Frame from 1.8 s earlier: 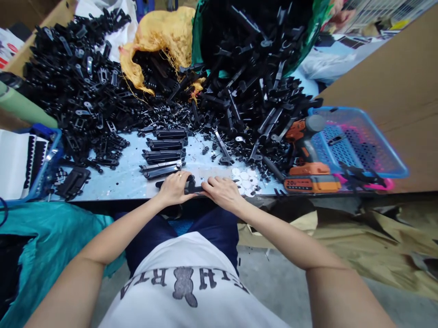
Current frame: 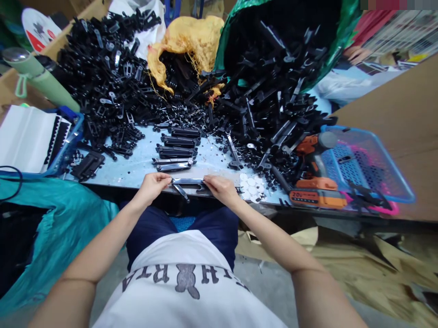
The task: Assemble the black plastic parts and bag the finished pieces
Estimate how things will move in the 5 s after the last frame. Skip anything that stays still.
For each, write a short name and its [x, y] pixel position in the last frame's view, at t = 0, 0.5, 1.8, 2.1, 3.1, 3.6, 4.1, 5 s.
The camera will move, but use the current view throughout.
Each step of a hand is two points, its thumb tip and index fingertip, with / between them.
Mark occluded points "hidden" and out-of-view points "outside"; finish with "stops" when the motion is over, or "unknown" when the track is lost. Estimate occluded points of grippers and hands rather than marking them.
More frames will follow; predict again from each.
orange cordless drill: [316, 171] [316, 171] [316, 171] [316, 171] hidden hidden [353, 153] [189, 107]
black plastic hinged assembly: [188, 185] [180, 188] [201, 186] [205, 222] hidden hidden hidden hidden
left hand: [175, 179]/[172, 178] [179, 193]/[175, 198] [195, 192]/[192, 180] [192, 205]/[188, 209] [197, 170]/[189, 154] [199, 144]/[190, 133] [206, 149]/[194, 135] [207, 151]/[195, 136]
right hand: [206, 184]/[203, 181] [180, 187]/[169, 178] [210, 192]/[222, 190] [219, 216]/[218, 215] unknown

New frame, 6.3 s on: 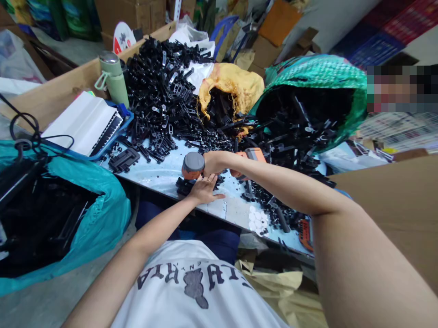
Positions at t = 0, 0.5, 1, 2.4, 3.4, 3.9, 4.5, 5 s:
orange cordless drill: [219, 166] [244, 163] [270, 161] [266, 174] [259, 198] [363, 250] [335, 229] [336, 239]
left hand: [224, 196]/[217, 176] [224, 194]/[219, 177] [221, 173]/[217, 159] [220, 190]/[214, 175] [208, 201]/[211, 184] [210, 201]/[211, 182] [191, 192]/[188, 186] [189, 187]/[186, 184]

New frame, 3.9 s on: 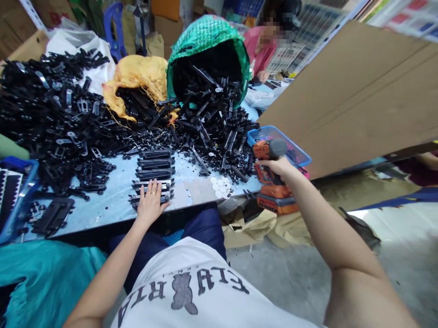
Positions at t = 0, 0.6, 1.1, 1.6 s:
orange cordless drill: [274, 175] [264, 165] [258, 177] [258, 177]
left hand: [169, 201]/[161, 182] [142, 205]/[139, 200] [138, 202]/[136, 199] [148, 214]/[149, 217]
right hand: [254, 163]/[257, 162] [249, 158]/[252, 156] [238, 146]/[245, 142] [157, 164]/[148, 155]

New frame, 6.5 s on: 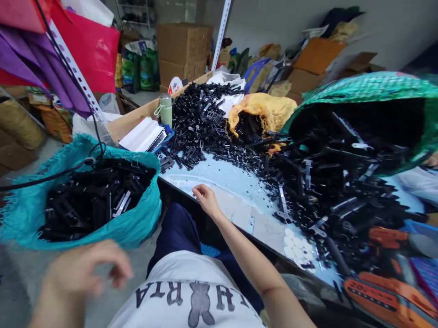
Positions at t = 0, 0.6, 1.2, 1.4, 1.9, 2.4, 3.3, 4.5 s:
short black plastic link: hidden hidden hidden hidden [235, 185] [219, 192] [242, 196] [239, 205]
black plastic channel piece: hidden hidden hidden hidden [255, 166] [257, 196] [255, 205] [263, 207]
left hand: [101, 301]/[120, 282] [202, 119]/[192, 114] [213, 141]/[209, 140] [219, 138]/[216, 137] [238, 186]/[235, 184] [220, 193]/[219, 190] [242, 197]/[245, 194] [236, 205]/[239, 200]
right hand: [193, 189]/[194, 194] [258, 215]/[262, 209] [252, 168]/[251, 164] [253, 130]/[257, 125] [263, 171]/[258, 169] [249, 204]/[251, 193] [256, 198]/[246, 195] [272, 213]/[265, 209]

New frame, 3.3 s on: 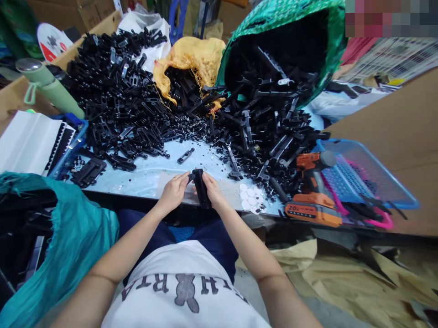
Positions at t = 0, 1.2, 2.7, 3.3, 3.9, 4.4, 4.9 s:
short black plastic link: [189, 178] [192, 184] hidden [173, 190] [166, 178] [137, 193] [182, 208]
black plastic channel piece: [200, 186] [209, 184] [192, 183] [179, 182] [184, 171] [217, 194] [208, 157]
long black plastic arm: hidden hidden [220, 187] [220, 187] [212, 185] [254, 199] [231, 173]
left hand: [188, 179]/[192, 173] [189, 185]/[192, 179] [188, 179]/[191, 180] [178, 194]/[169, 197] [163, 188]/[166, 181] [146, 207]/[146, 201] [183, 214]/[177, 220]
right hand: [202, 174]/[195, 172] [221, 182]/[216, 179] [178, 194]/[183, 194] [182, 187]/[183, 182] [179, 182]/[174, 166] [219, 209]/[201, 193] [186, 210]/[187, 210]

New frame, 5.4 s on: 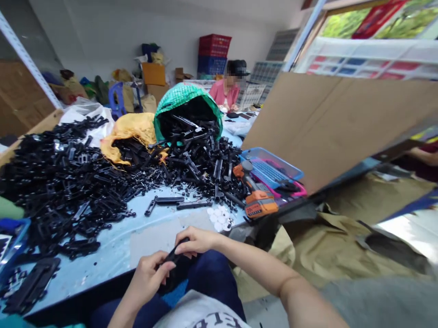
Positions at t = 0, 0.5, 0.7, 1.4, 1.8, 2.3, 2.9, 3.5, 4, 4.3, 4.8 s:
short black plastic link: [171, 257] [270, 163] hidden hidden hidden hidden hidden hidden hidden hidden hidden
short black slotted plastic link: [151, 207] [151, 207] [150, 206] [138, 221] [144, 227] [143, 232] [148, 252] [148, 252] [149, 256] hidden hidden
black plastic channel piece: [170, 200] [170, 200] [170, 200] [148, 206] [153, 220] [150, 223] [159, 238] [159, 238] [161, 241] [164, 240] [174, 237]
long black plastic arm: [194, 206] [194, 206] [194, 206] [176, 235] [176, 243] [174, 243] [163, 245] [163, 245] [163, 245] [163, 245] hidden
left hand: [174, 259]/[173, 268] [138, 223]/[135, 218] [146, 212]/[142, 211] [139, 223]/[143, 218] [147, 229]/[148, 218] [142, 231]/[142, 224] [143, 195]/[146, 195] [140, 234]/[140, 232] [142, 248]/[145, 240] [152, 248]/[153, 238] [176, 247]/[170, 236]
right hand: [173, 257]/[175, 259] [265, 161]/[271, 158] [213, 180]/[213, 175] [147, 211]/[144, 204] [153, 228]/[146, 216] [149, 233]/[143, 223] [157, 196]/[155, 196] [177, 196]/[174, 197] [172, 231]/[172, 233] [175, 236]/[169, 235] [180, 246]/[172, 234]

